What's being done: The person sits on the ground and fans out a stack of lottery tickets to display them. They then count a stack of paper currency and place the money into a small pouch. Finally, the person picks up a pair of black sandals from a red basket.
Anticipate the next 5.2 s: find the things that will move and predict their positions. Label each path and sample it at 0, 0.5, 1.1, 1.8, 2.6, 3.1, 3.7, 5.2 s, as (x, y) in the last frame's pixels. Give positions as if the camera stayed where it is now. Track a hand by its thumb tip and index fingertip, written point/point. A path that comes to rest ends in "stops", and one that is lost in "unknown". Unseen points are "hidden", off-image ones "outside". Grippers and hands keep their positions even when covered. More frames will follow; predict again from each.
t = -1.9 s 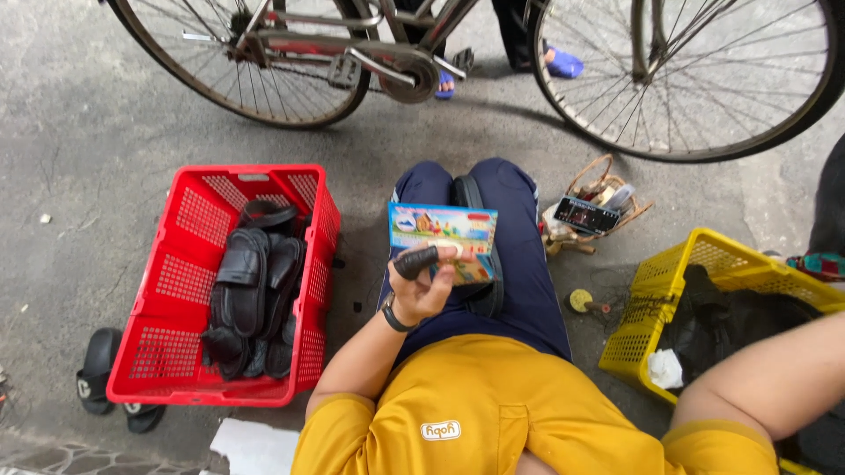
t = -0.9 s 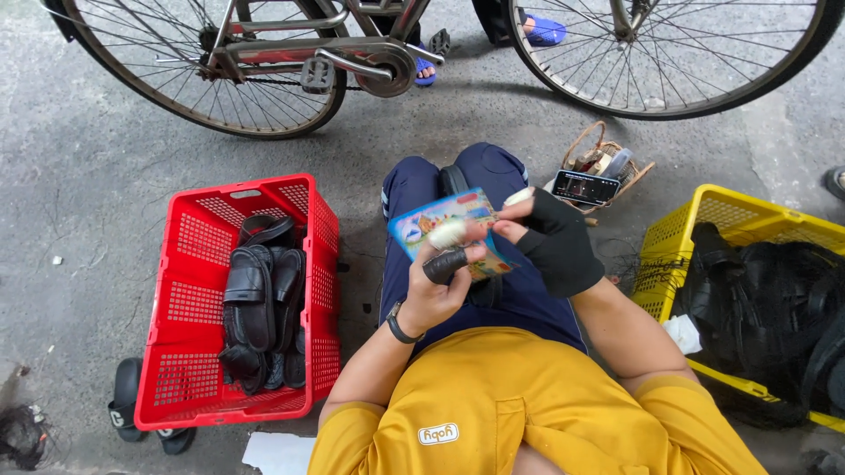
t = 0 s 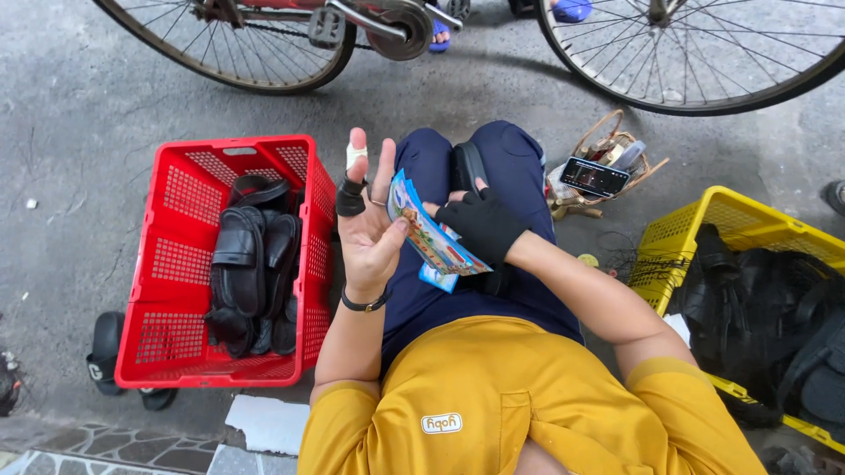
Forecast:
blue lottery tickets: (433, 235) (457, 218) (485, 186) (450, 204) (451, 201) (440, 196) (435, 195) (435, 201)
second bunch of blue lottery tickets: hidden hidden hidden (497, 229) (536, 209) (531, 222) (499, 220) (509, 204)
left hand: (405, 216)/(353, 155) (434, 207)/(383, 158) (462, 228)/(402, 164) (488, 233)/(468, 196) (471, 210)/(466, 184) (469, 209)/(449, 176) (472, 214)/(451, 183) (468, 200)/(457, 181)
right hand: (455, 236)/(431, 205) (505, 202)/(501, 193) (513, 204)/(537, 181) (500, 227)/(519, 208) (561, 194)/(568, 185) (548, 199)/(557, 189) (508, 194)/(513, 183) (506, 199)/(521, 160)

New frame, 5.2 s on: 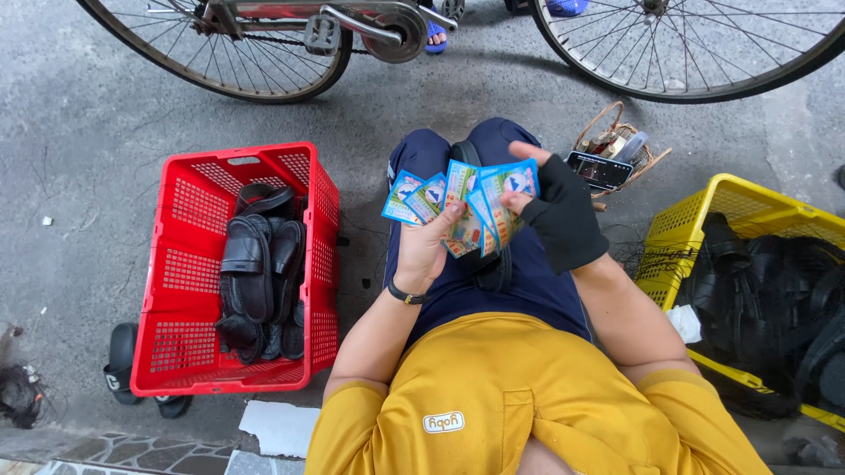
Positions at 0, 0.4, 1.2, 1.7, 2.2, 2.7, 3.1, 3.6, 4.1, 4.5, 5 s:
blue lottery tickets: (429, 201) (435, 207) (438, 201) (440, 201) (444, 200) (612, 161) (560, 159) (554, 239) (437, 236) (464, 242) (452, 262)
second bunch of blue lottery tickets: (503, 201) (607, 150) (547, 179) (526, 187) (503, 198) (610, 194) (562, 190) outside outside outside outside
left hand: (461, 199)/(450, 180) (449, 197)/(456, 179) (431, 185)/(458, 178) (436, 187)/(455, 176) (455, 189)/(465, 176) (630, 178)/(623, 102) (564, 204)/(551, 173) (552, 242)/(552, 233) (448, 231)/(454, 210) (481, 249)/(494, 216) (471, 289)/(473, 260)
right hand: (500, 196)/(513, 156) (611, 144)/(628, 141) (561, 166)/(569, 153) (538, 169)/(549, 161) (513, 180)/(518, 164) (623, 173)/(637, 160) (579, 178)/(591, 163) (663, 214)/(652, 179) outside outside outside

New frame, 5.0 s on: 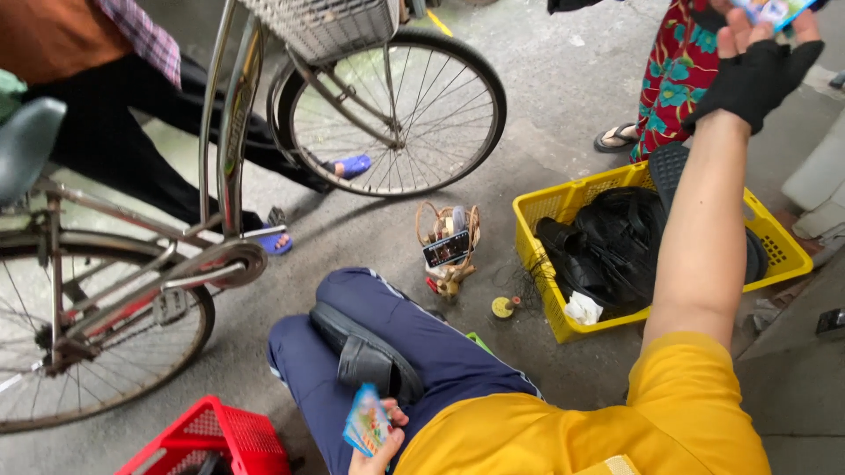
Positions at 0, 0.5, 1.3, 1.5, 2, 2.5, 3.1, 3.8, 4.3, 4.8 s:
blue lottery tickets: (367, 420) (390, 382) (404, 379) (395, 387) (388, 386) (397, 350) (444, 351) (480, 339) (465, 329) (449, 314)
left hand: (396, 429)/(385, 402) (414, 387)/(405, 359) (423, 374)/(429, 364) (418, 382)/(425, 377) (423, 382)/(428, 375) (415, 354)/(407, 342) (461, 359)/(450, 340) (473, 361)/(466, 344) (456, 340)/(448, 331) (456, 335)/(439, 319)
right hand: (769, 30)/(803, 16) (392, 367)/(366, 341) (405, 356)/(381, 330) (401, 365)/(376, 340) (400, 396)/(364, 366) (480, 345)/(473, 328) (514, 398)/(496, 378) (487, 328)/(483, 315) (502, 369)/(502, 363) (493, 365)/(487, 357)

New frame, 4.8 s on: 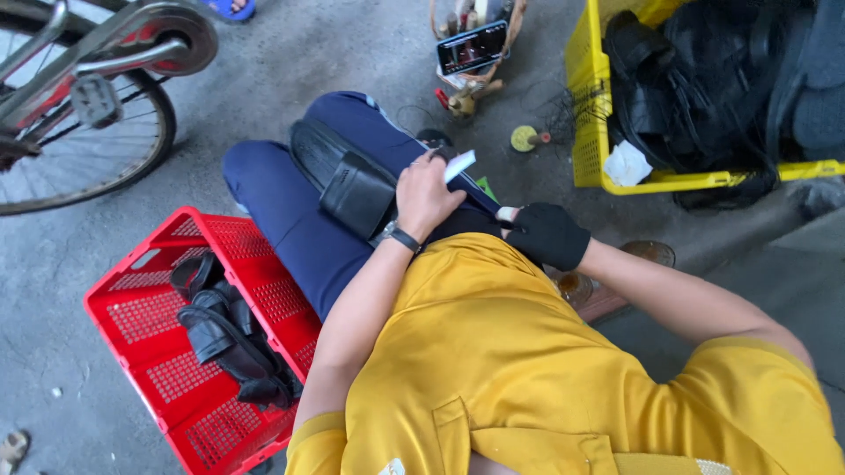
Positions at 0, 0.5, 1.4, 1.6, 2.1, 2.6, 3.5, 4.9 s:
blue lottery tickets: (458, 165) (460, 171) (453, 168) (450, 168) (449, 168) (458, 169) (295, 254) (289, 265)
stack of banknotes: hidden hidden hidden hidden hidden (541, 199) (353, 273) (359, 250)
left hand: (462, 194)/(444, 169) (467, 194)/(454, 163) (454, 187)/(454, 151) (457, 187)/(453, 151) (454, 187)/(454, 146) (466, 204)/(455, 161) (335, 252)/(325, 222) (347, 267)/(321, 233)
right hand: (500, 237)/(495, 228) (475, 226)/(483, 209) (458, 219)/(463, 200) (451, 227)/(445, 212) (450, 223)/(442, 212) (547, 193)/(546, 174) (348, 248)/(332, 222) (373, 228)/(374, 223)

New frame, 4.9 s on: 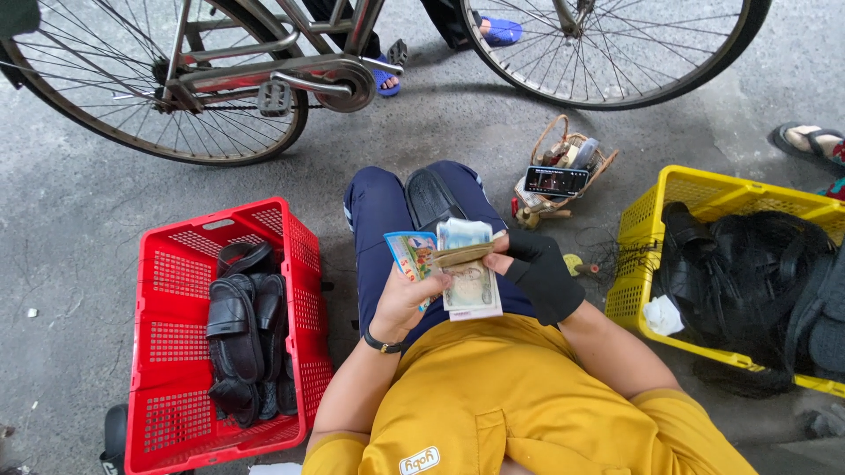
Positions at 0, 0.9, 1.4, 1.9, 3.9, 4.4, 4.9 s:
blue lottery tickets: (412, 256) (422, 281) (424, 286) (420, 285) (396, 246) (395, 243) (389, 242)
stack of banknotes: (467, 268) (472, 292) (475, 281) (474, 278) (459, 252) (456, 251) (446, 251)
left hand: (456, 275)/(447, 242) (465, 287)/(451, 275) (460, 280)/(447, 279) (450, 270)/(445, 276) (440, 246)/(436, 220) (440, 244)/(431, 217) (438, 247)/(429, 223)
right hand: (483, 257)/(484, 254) (504, 245)/(496, 248) (497, 253)/(488, 242) (510, 266)/(486, 258) unknown

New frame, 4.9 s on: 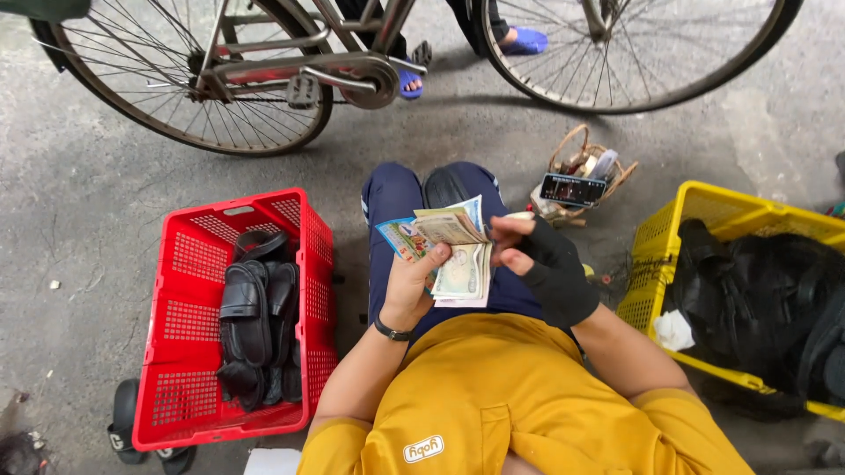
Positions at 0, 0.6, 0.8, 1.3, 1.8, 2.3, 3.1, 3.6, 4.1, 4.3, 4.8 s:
blue lottery tickets: (403, 239) (416, 259) (424, 247) (413, 252) (419, 256) (416, 256) (422, 263) (427, 269) (412, 249) (455, 276) (467, 278)
stack of banknotes: (458, 251) (478, 264) (487, 264) (473, 260) (482, 260) (484, 255) (484, 264) (489, 265) (500, 252) (482, 247) (465, 266)
left hand: (450, 246)/(443, 222) (462, 262)/(456, 247) (473, 271)/(459, 237) (456, 249)/(448, 233) (465, 255)/(454, 231) (466, 257)/(454, 237) (471, 260)/(455, 242) (476, 263)/(461, 259) (417, 241)/(427, 224) (455, 262)/(456, 242) (465, 266)/(429, 221)
right hand: (501, 251)/(496, 220) (493, 260)/(504, 234) (497, 250)/(499, 238) (471, 277)/(481, 239) (492, 248)/(495, 232) (504, 240)/(504, 231) (485, 253)/(492, 235) (490, 250)/(495, 250) (500, 241)/(505, 221) (488, 246)/(490, 230) (497, 253)/(481, 243)

